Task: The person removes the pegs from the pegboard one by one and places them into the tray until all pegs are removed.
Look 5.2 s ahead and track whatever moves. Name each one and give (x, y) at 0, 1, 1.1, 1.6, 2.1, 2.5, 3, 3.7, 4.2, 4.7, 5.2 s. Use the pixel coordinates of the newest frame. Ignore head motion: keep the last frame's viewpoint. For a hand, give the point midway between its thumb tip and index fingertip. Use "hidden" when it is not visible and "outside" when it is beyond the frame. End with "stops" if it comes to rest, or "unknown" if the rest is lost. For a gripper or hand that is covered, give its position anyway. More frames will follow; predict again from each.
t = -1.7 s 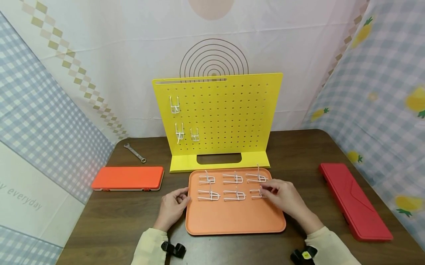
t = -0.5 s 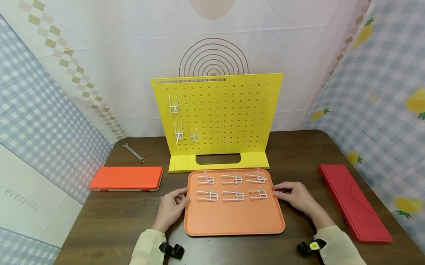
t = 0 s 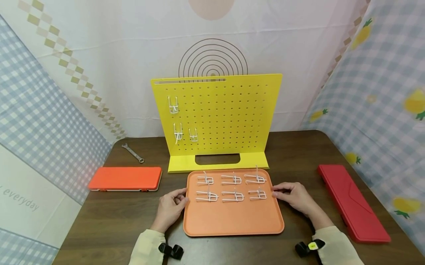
left hand: (190, 194) (178, 165) (177, 159) (178, 144) (182, 137) (183, 137) stops

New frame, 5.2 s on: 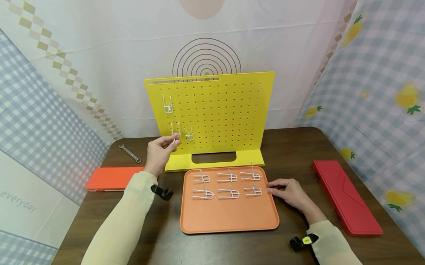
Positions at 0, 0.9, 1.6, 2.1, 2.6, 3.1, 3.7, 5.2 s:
white wire pegboard hook: (176, 133) (193, 156) (213, 193) (232, 205) (253, 211) (260, 212) stops
left hand: (180, 138) (193, 158) (213, 188) (234, 200) (257, 204) (266, 206) (267, 205) (233, 194)

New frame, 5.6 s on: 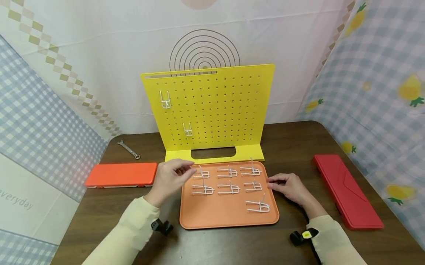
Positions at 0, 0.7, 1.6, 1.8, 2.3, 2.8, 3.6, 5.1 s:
white wire pegboard hook: (188, 130) (188, 130) (188, 129) (188, 130) (188, 130) (186, 131) (182, 147) (217, 200)
left hand: (197, 168) (186, 139) (193, 132) (193, 131) (192, 131) (191, 132) (185, 146) (220, 194)

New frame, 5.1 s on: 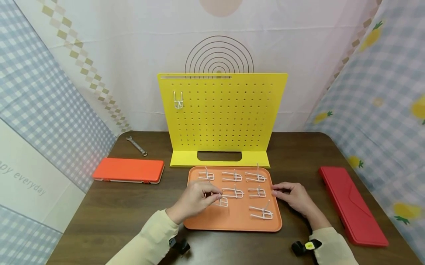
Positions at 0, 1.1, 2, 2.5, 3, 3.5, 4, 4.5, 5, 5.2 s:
white wire pegboard hook: (221, 201) (235, 210) stops
left hand: (224, 195) (236, 205) (233, 204) (233, 204) (232, 204) (230, 203) (207, 179) (183, 130) (180, 107) (181, 105)

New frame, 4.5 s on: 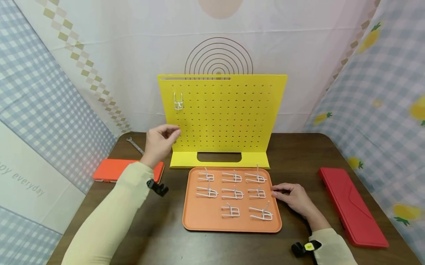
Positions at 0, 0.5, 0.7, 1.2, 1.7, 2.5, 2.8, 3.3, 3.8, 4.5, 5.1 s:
white wire pegboard hook: (179, 103) (179, 103) (178, 102) (178, 102) (178, 102) (179, 102) (178, 102) (179, 101) (180, 111) (193, 142) (193, 165)
left hand: (183, 131) (180, 108) (181, 106) (184, 106) (184, 106) (185, 107) (184, 107) (184, 107) (185, 116) (191, 143) (195, 161)

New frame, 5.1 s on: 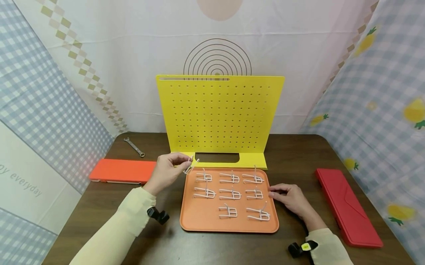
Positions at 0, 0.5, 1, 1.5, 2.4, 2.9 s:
white wire pegboard hook: (191, 166) (191, 180) (191, 188) (199, 203) (204, 211) (204, 211)
left hand: (193, 161) (195, 174) (194, 184) (202, 199) (207, 206) (206, 206)

